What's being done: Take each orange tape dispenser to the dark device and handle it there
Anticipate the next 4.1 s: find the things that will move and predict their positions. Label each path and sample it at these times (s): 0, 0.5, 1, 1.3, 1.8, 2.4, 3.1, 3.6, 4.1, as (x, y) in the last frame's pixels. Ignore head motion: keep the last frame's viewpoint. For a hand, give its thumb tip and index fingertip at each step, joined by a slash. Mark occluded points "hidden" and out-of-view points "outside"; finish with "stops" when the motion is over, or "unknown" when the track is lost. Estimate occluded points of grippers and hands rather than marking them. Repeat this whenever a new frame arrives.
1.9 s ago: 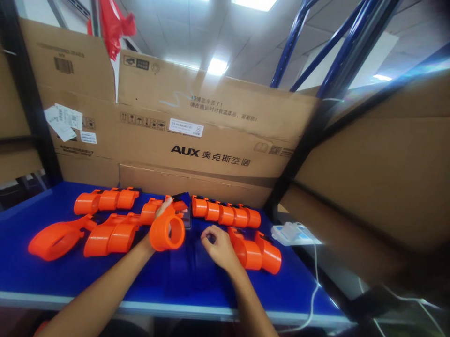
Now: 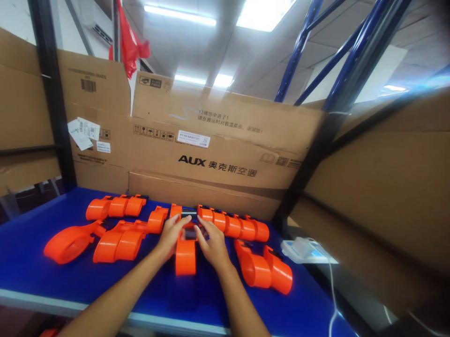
orange tape dispenser: (186, 254) (189, 255) (187, 258) (185, 258) (183, 259) (180, 257) (183, 260) (166, 239) hidden
left hand: (191, 217)/(189, 219) (195, 219)/(193, 219) (195, 220)/(193, 220) (193, 218)/(192, 222) (191, 218)/(189, 224) (189, 216)/(185, 220) (193, 219)/(192, 222) (173, 200)/(178, 210) unknown
right hand: (198, 229)/(196, 216) (199, 232)/(195, 217) (199, 232)/(195, 219) (198, 230)/(197, 220) (204, 225)/(200, 225) (210, 234)/(208, 229) (200, 229)/(198, 216) (200, 231)/(198, 225) (200, 242)/(196, 237)

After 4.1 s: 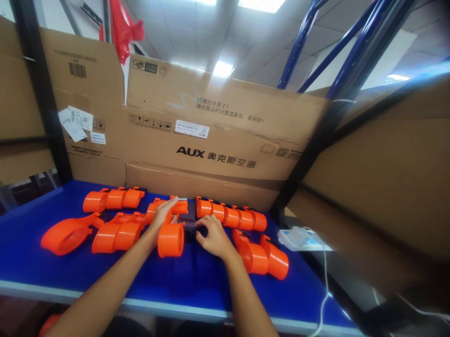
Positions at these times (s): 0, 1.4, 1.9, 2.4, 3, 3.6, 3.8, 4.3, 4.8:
orange tape dispenser: hidden (182, 239) (159, 223) (173, 229) (198, 213) (146, 189) (149, 194) (149, 200) (149, 201)
right hand: (199, 232)/(195, 227) (209, 209)/(208, 208) (182, 232)/(180, 234) (189, 225)/(188, 211) (195, 225)/(197, 204) (212, 213)/(201, 204) (212, 214)/(200, 207) (211, 213)/(199, 211) (216, 211)/(202, 208)

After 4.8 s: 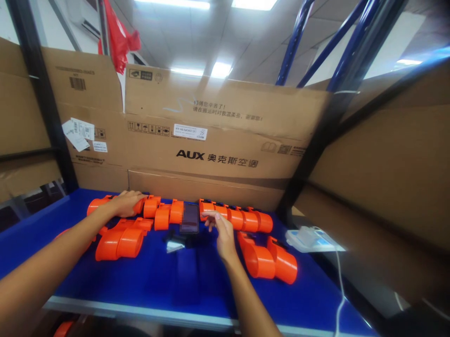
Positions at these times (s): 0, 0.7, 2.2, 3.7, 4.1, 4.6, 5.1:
orange tape dispenser: (138, 205) (175, 196) (191, 249) (160, 224) (159, 226) (168, 230) (184, 249)
left hand: (137, 210)/(149, 196) (174, 211)/(194, 178) (193, 214)/(193, 210) (155, 191)/(162, 204) (152, 191)/(161, 202) (165, 195)/(164, 209) unknown
right hand: (217, 214)/(203, 211) (213, 211)/(206, 205) (201, 224)/(203, 233) (185, 234)/(188, 228) (172, 249)/(172, 241) (183, 242)/(175, 244) (205, 219)/(202, 210)

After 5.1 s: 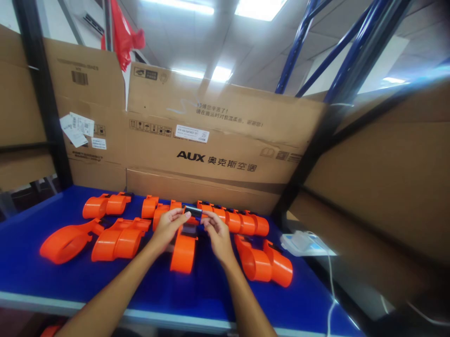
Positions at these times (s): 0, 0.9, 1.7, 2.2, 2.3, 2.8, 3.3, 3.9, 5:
right hand: (204, 221)/(201, 212) (200, 224)/(201, 212) (199, 227)/(196, 211) (201, 231)/(197, 211) (201, 232)/(197, 212) (200, 234)/(195, 214) (200, 227)/(200, 213) (200, 227)/(195, 221) (215, 224)/(215, 229)

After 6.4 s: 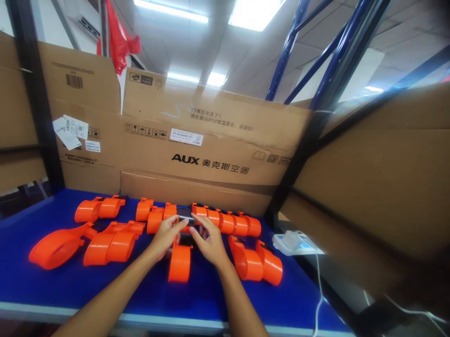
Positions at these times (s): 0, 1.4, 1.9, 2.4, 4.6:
orange tape dispenser: (180, 260) hidden (158, 238) (169, 249) (181, 234)
right hand: (193, 228)/(192, 212) (192, 250)/(194, 242) (187, 239)/(186, 236) (192, 227)/(189, 225) (197, 230)/(194, 226)

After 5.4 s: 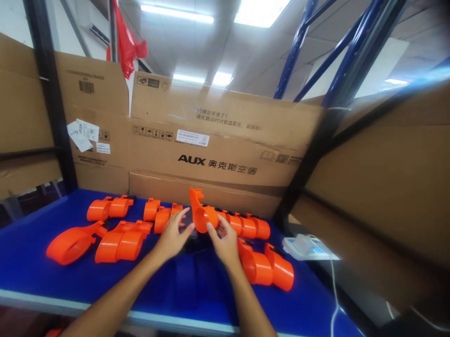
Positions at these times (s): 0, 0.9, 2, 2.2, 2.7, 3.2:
orange tape dispenser: (202, 214) (155, 202) (129, 207) (126, 208) stops
orange tape dispenser: (120, 207) hidden (158, 187) (178, 198) (194, 231) (192, 246)
right hand: (208, 223)/(210, 213) (158, 200)/(162, 204) unknown

